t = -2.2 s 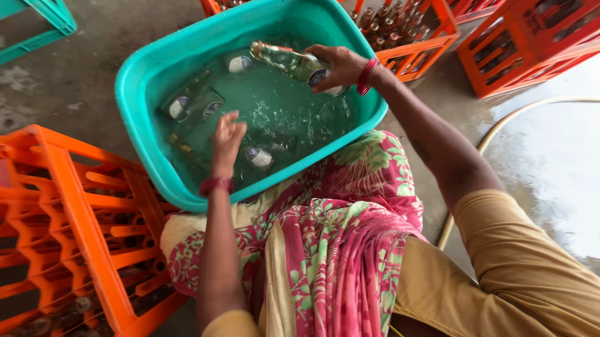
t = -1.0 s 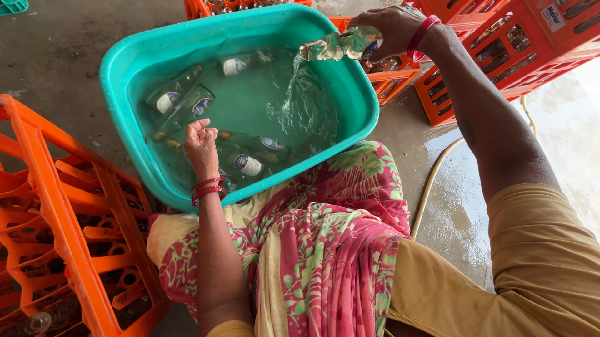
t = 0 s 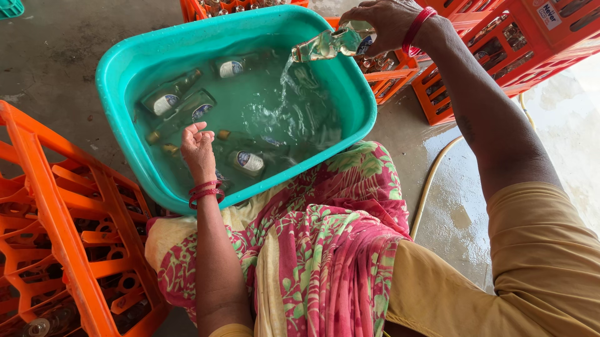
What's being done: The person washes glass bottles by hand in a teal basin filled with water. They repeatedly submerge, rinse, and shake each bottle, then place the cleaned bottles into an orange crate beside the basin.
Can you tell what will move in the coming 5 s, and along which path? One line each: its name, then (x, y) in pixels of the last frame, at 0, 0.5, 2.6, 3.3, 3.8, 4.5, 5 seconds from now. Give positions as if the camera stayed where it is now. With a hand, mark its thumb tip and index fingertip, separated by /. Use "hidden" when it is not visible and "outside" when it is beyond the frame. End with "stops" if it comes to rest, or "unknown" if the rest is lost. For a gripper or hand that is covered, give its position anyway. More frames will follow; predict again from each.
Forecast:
clear glass bottle with label: (336, 43) (336, 42) (316, 40) (272, 70) (309, 90) (333, 93) (345, 80)
left hand: (207, 134)/(204, 124) (207, 134)/(205, 124) (222, 123)/(215, 114) (249, 34)/(232, 28) (224, 126)/(213, 114) (205, 139)/(200, 128) (204, 140)/(200, 128)
right hand: (364, 57)/(343, 22) (366, 55)/(344, 21) (346, 45)/(323, 13) (274, 97)/(264, 47) (304, 100)/(286, 71) (337, 103)/(311, 88) (345, 93)/(320, 79)

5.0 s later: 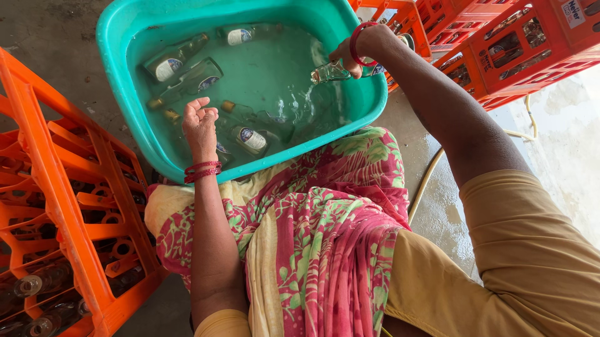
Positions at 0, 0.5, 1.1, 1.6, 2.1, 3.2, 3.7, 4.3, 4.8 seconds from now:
clear glass bottle with label: (361, 64) (339, 37) (308, 35) (351, 60) (374, 57) (313, 88) stops
left hand: (211, 113)/(207, 100) (276, 112)/(258, 82) (325, 93)/(292, 61) (207, 107)/(199, 90) (208, 102)/(201, 83) (209, 98)/(201, 81) (210, 98)/(203, 81) stops
right hand: (360, 77)/(334, 61) (336, 59)/(318, 31) (289, 29)/outside (347, 76)/(318, 51) (374, 71)/(348, 51) (307, 90)/(296, 70) (307, 87)/(299, 74) (310, 87)/(304, 72) (313, 89)/(307, 78)

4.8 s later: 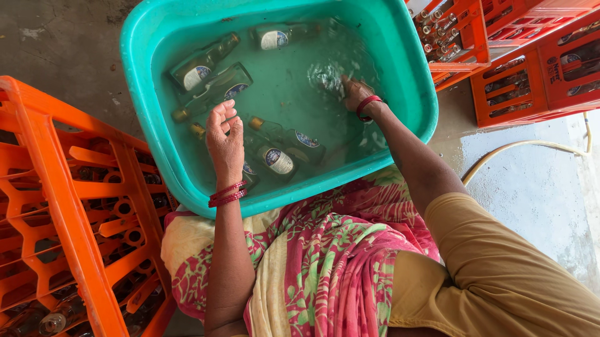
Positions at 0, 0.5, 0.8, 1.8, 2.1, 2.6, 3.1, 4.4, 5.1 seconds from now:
clear glass bottle with label: (351, 97) (351, 97) (351, 95) (353, 97) (354, 97) (353, 99) (338, 109) (374, 62) (402, 61)
left hand: (240, 121)/(233, 104) (239, 122)/(233, 104) (239, 122)/(233, 104) (241, 122)/(235, 104) (241, 122)/(235, 104) (242, 121)/(236, 103) (243, 117)/(238, 100) (242, 105)/(238, 86) (233, 104)/(228, 85)
right hand: (347, 98)/(342, 85) (347, 98)/(344, 80) (347, 98)/(344, 77) (346, 98)/(343, 80) (346, 98)/(344, 79) (348, 102)/(343, 85) (327, 114)/(317, 99) (366, 67)/(359, 30) (407, 74)/(361, 43)

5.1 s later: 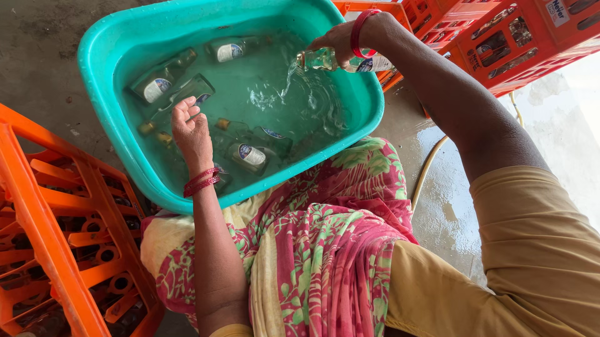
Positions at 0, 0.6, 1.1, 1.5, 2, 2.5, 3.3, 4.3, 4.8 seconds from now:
clear glass bottle with label: (347, 61) (351, 52) (348, 50) (351, 46) (358, 34) (360, 30) (357, 25) (251, 113) (235, 121)
left hand: (202, 117)/(194, 100) (200, 116)/(193, 99) (202, 115)/(193, 99) (200, 115)/(192, 98) (200, 115)/(192, 99) (200, 114)/(192, 98) (204, 113)/(196, 96) (199, 115)/(197, 108) (181, 117)/(167, 100)
right hand: (353, 70)/(310, 51) (354, 55)/(313, 45) (347, 53)/(312, 45) (355, 49)/(314, 40) (359, 42)/(315, 37) (357, 36)/(314, 31) (351, 40)/(310, 35) (248, 131)/(208, 92) (284, 117)/(270, 94)

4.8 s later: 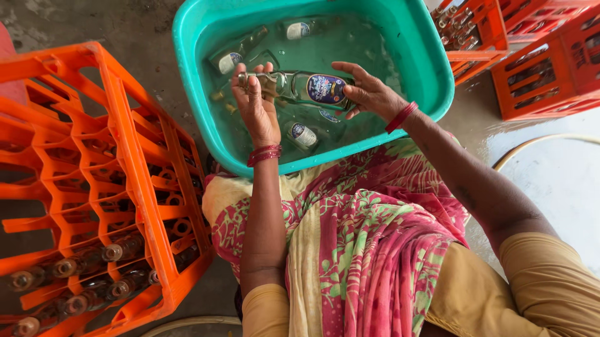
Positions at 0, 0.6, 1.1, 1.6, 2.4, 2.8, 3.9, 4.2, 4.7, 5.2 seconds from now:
clear glass bottle with label: (298, 88) (316, 93) (274, 67) (161, 120) (19, 241) (31, 260) (8, 280) (2, 298) outside (38, 304)
left hand: (250, 78)/(239, 62) (277, 82)/(271, 75) (222, 59)/(205, 37) (94, 126)/(41, 87) outside outside outside outside outside outside
right hand: (348, 88)/(336, 65) (351, 120)/(360, 72) (349, 120)/(346, 93) (341, 120)/(338, 112) (350, 122)/(348, 117) (346, 121)/(344, 117) (332, 128)/(334, 124) (329, 125)/(330, 121) (333, 128)/(328, 124) (329, 144)/(329, 138)

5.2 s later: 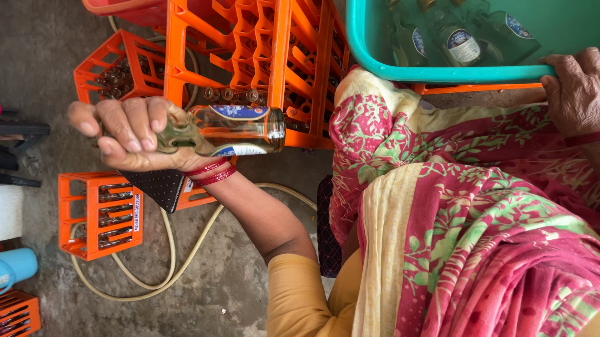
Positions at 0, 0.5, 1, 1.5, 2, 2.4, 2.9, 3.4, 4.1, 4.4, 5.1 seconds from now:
clear glass bottle with label: (202, 130) (199, 140) (205, 147) (202, 148) (170, 90) (235, 80) hidden hidden hidden hidden hidden
left hand: (100, 143)/(93, 132) (110, 155)/(104, 140) (146, 170)/(140, 154) (149, 170)/(141, 154) (123, 52)/(102, 51) (226, 60)/(198, 44) (280, 64)/(291, 76) (277, 26)/(270, 20) (532, 36)/(544, 15) outside outside
right hand: (546, 80)/(553, 70) (549, 75)/(553, 66) (548, 79)/(548, 66) (548, 77)/(553, 67) (591, 75)/(590, 59) outside outside (575, 48)/(591, 14) outside outside outside

